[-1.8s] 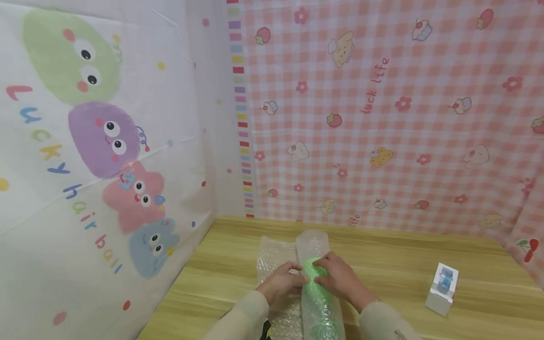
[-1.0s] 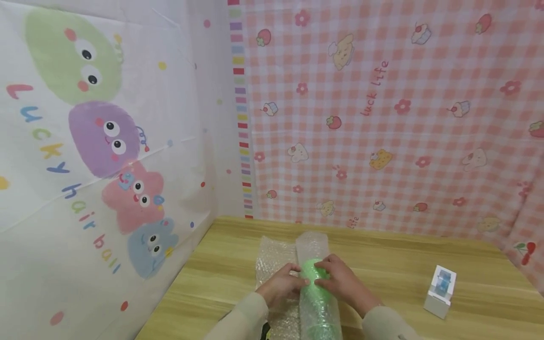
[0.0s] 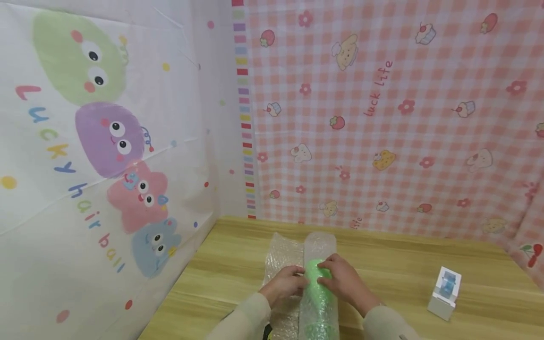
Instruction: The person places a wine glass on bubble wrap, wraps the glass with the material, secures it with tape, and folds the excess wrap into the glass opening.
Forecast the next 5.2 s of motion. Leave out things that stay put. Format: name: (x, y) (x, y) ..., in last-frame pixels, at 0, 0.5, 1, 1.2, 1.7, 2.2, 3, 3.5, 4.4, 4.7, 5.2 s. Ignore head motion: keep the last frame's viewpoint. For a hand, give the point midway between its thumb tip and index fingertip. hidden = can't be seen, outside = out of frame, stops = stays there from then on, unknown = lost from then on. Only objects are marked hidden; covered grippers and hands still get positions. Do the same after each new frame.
bubble wrap sheet: (308, 290) (308, 290) (307, 290) (309, 290) (314, 290) stops
right hand: (314, 270) (315, 269) (316, 269) (317, 269) (316, 268) (317, 269) (321, 270) (323, 270) (324, 271) (323, 270) (328, 271)

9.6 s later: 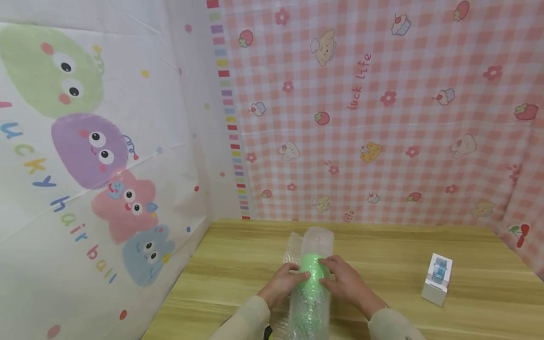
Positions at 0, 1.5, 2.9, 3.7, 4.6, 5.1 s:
bubble wrap sheet: (308, 286) (314, 286) (309, 286) (310, 286) (313, 287) (321, 289)
left hand: (302, 267) (303, 267) (298, 266) (300, 264) (310, 270) (317, 266)
right hand: (315, 267) (315, 266) (306, 267) (311, 268) (320, 265) (326, 272)

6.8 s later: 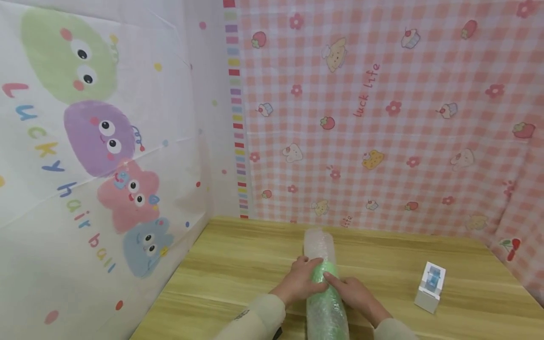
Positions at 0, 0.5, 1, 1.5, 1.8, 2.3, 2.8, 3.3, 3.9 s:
left hand: (322, 267) (324, 268) (327, 269) (329, 270) (331, 271) stops
right hand: (325, 277) (329, 279) (329, 280) (335, 279) (340, 280) (370, 255) (432, 263) (440, 283) (426, 285)

